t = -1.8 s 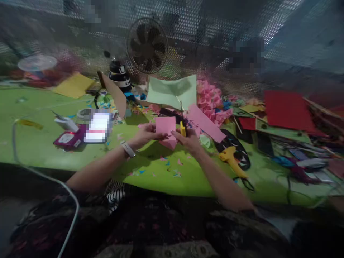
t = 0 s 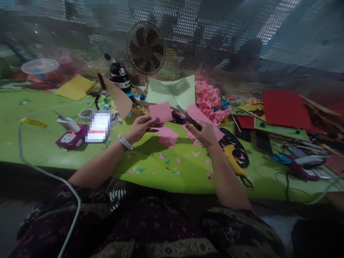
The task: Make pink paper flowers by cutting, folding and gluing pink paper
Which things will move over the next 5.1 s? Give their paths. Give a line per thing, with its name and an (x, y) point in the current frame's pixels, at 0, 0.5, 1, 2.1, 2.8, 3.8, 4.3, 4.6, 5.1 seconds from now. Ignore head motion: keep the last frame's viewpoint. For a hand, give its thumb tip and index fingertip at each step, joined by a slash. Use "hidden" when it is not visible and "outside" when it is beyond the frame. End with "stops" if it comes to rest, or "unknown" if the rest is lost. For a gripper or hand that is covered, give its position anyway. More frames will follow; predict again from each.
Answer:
yellow utility knife: (194, 123) (197, 123) (196, 124) (197, 124) (195, 126) (185, 132) (183, 133) (180, 134) (177, 135)
folded pink paper: (161, 113) (159, 112) (159, 112) (160, 114) (161, 116) (159, 125) stops
left hand: (158, 119)/(158, 121) (157, 117)/(155, 121) (158, 118)/(156, 121) (157, 119)/(156, 122) (160, 121)/(158, 124) (163, 125)/(162, 127) stops
right hand: (185, 126)/(194, 131) (191, 121)/(198, 130) (189, 123)/(197, 129) (190, 122)/(199, 130) (185, 125)/(194, 129) (177, 132)/(187, 134) (175, 133)/(186, 136) (172, 135)/(183, 136) (170, 136)/(181, 139)

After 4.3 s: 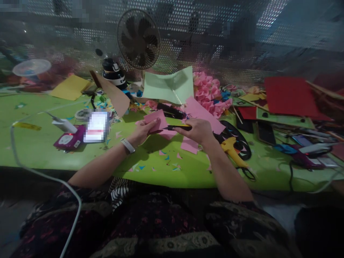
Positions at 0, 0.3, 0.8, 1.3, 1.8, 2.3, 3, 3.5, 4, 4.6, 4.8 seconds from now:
yellow utility knife: (182, 128) (179, 129) (176, 131) (202, 118) (200, 122) stops
folded pink paper: (156, 120) (157, 121) (158, 120) (155, 122) (163, 131) (164, 129) (160, 127) (161, 127) (158, 126) (150, 122) (149, 119)
pink paper square: (190, 145) (190, 145) (190, 145) (190, 145) (189, 145) (190, 148) (170, 133) (171, 133) (172, 133) hidden hidden
left hand: (159, 120)/(158, 121) (160, 119)/(159, 122) (159, 121)/(159, 122) (160, 121)/(158, 121) (166, 136)/(162, 134) (158, 126)/(156, 124) (147, 127)/(148, 125) (151, 128)/(155, 125) (155, 124)/(157, 116) (148, 108)/(164, 119) unknown
right hand: (174, 129)/(185, 130) (171, 130)/(183, 131) (168, 132)/(181, 134) (190, 113)/(197, 124) (187, 144)/(189, 139) (188, 144)/(188, 140) (171, 126)/(172, 124) (158, 136)/(162, 120) (199, 101)/(200, 100) (157, 123)/(156, 122) (158, 126)/(159, 125)

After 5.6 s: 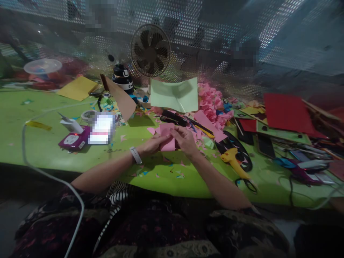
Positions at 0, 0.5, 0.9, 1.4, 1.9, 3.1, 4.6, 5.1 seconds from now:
yellow utility knife: (204, 131) (204, 131) (204, 131) (204, 131) (204, 131) (203, 125) (200, 124) (191, 126)
folded pink paper: (167, 136) (171, 134) (171, 133) (167, 124) (164, 121) (158, 121) stops
left hand: (172, 133)/(176, 135) (176, 140)/(175, 143) (176, 140)/(174, 145) (173, 137)/(172, 137) (171, 133)/(167, 129) (159, 119)/(155, 125) (157, 117)/(156, 120) (159, 117)/(157, 122)
right hand: (171, 129)/(171, 132) (173, 127)/(176, 133) (174, 126)/(175, 134) (173, 125)/(176, 132) (169, 129)/(172, 137) (200, 125)/(208, 122) (189, 123)/(195, 127) (181, 126)/(188, 126)

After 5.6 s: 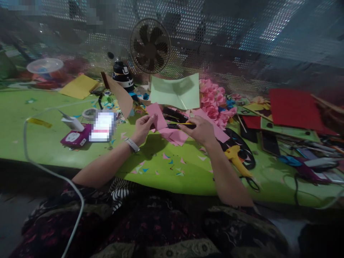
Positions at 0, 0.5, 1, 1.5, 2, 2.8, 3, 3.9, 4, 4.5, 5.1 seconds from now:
yellow utility knife: (187, 125) (182, 129) (207, 126) (208, 136) stops
folded pink paper: (157, 117) (158, 118) (162, 124) (164, 126) (171, 127) (168, 126) (170, 126) (170, 128) (170, 128) (168, 124) (167, 127)
short pink paper strip: hidden hidden hidden (163, 136) (163, 150) stops
left hand: (157, 114)/(155, 121) (156, 113)/(154, 120) (166, 125)/(162, 126) (167, 124)/(159, 132) (166, 122)/(159, 133) (169, 128)/(172, 128) (171, 130)/(172, 132) (171, 131)/(172, 134) (173, 133)/(172, 135) (170, 129)/(169, 131) (166, 124)/(163, 127)
right hand: (180, 124)/(186, 126) (174, 130)/(181, 131) (204, 122)/(208, 130) (169, 135)/(164, 133) (180, 124)/(173, 122) (172, 127)/(174, 127) (173, 124)/(178, 119) (172, 124)/(175, 131) (173, 124)/(176, 131) (169, 127)/(173, 133) (168, 130)/(173, 135)

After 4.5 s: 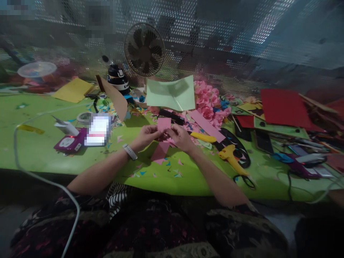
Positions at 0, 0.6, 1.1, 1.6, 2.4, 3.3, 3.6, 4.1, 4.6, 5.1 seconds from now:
yellow utility knife: (202, 136) (202, 136) (197, 133) (190, 126) (192, 133) (187, 136) (184, 137) (183, 137) (181, 138) (191, 127)
folded pink paper: (164, 126) (163, 129) (157, 123) (156, 121) (156, 121) (158, 124) (159, 125) (160, 127) (158, 122) (160, 122)
left hand: (166, 131)/(165, 133) (162, 127)/(160, 129) (158, 121)/(152, 123) (156, 119)/(151, 123) (156, 120)/(153, 123) (159, 123)/(155, 126) (161, 124)/(155, 127) (161, 125)/(158, 127) (157, 121)/(153, 124) (159, 121)/(155, 125)
right hand: (165, 129)/(169, 135) (165, 132)/(169, 137) (196, 137)/(196, 133) (189, 129)/(185, 128) (183, 128)/(182, 129) (179, 134)/(177, 134) (176, 135)/(172, 134) (175, 136)/(171, 135) (176, 137)/(174, 137) (177, 126)/(180, 125)

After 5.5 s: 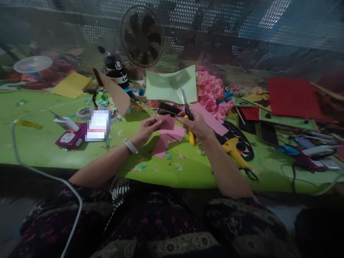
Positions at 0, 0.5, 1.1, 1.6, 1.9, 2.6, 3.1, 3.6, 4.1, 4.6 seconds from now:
yellow utility knife: (190, 122) (192, 124) (189, 126) (197, 114) (166, 144) (177, 128) (178, 129) (180, 125) (184, 125) (184, 125)
folded pink paper: (167, 123) (175, 119) (170, 125) (184, 121) (183, 123) hidden hidden hidden hidden hidden
short pink paper strip: (161, 147) (161, 147) (161, 147) (161, 147) (159, 150) (163, 127) (161, 132) (167, 127) stops
left hand: (164, 121)/(164, 123) (167, 127)/(168, 124) (166, 127)/(166, 125) (165, 124)/(163, 124) (143, 102)/(142, 105) (157, 111)/(153, 123) (163, 123)/(162, 126) (163, 122)/(166, 127) (168, 127)/(170, 126) (168, 128)/(170, 128)
right hand: (174, 120)/(179, 118) (179, 118)/(185, 119) (174, 124)/(177, 125) (191, 115)/(193, 116) (157, 157)/(160, 146) (166, 134)/(166, 130) (171, 134)/(165, 127) (167, 124)/(174, 126) (168, 120)/(174, 122) (168, 121)/(175, 124)

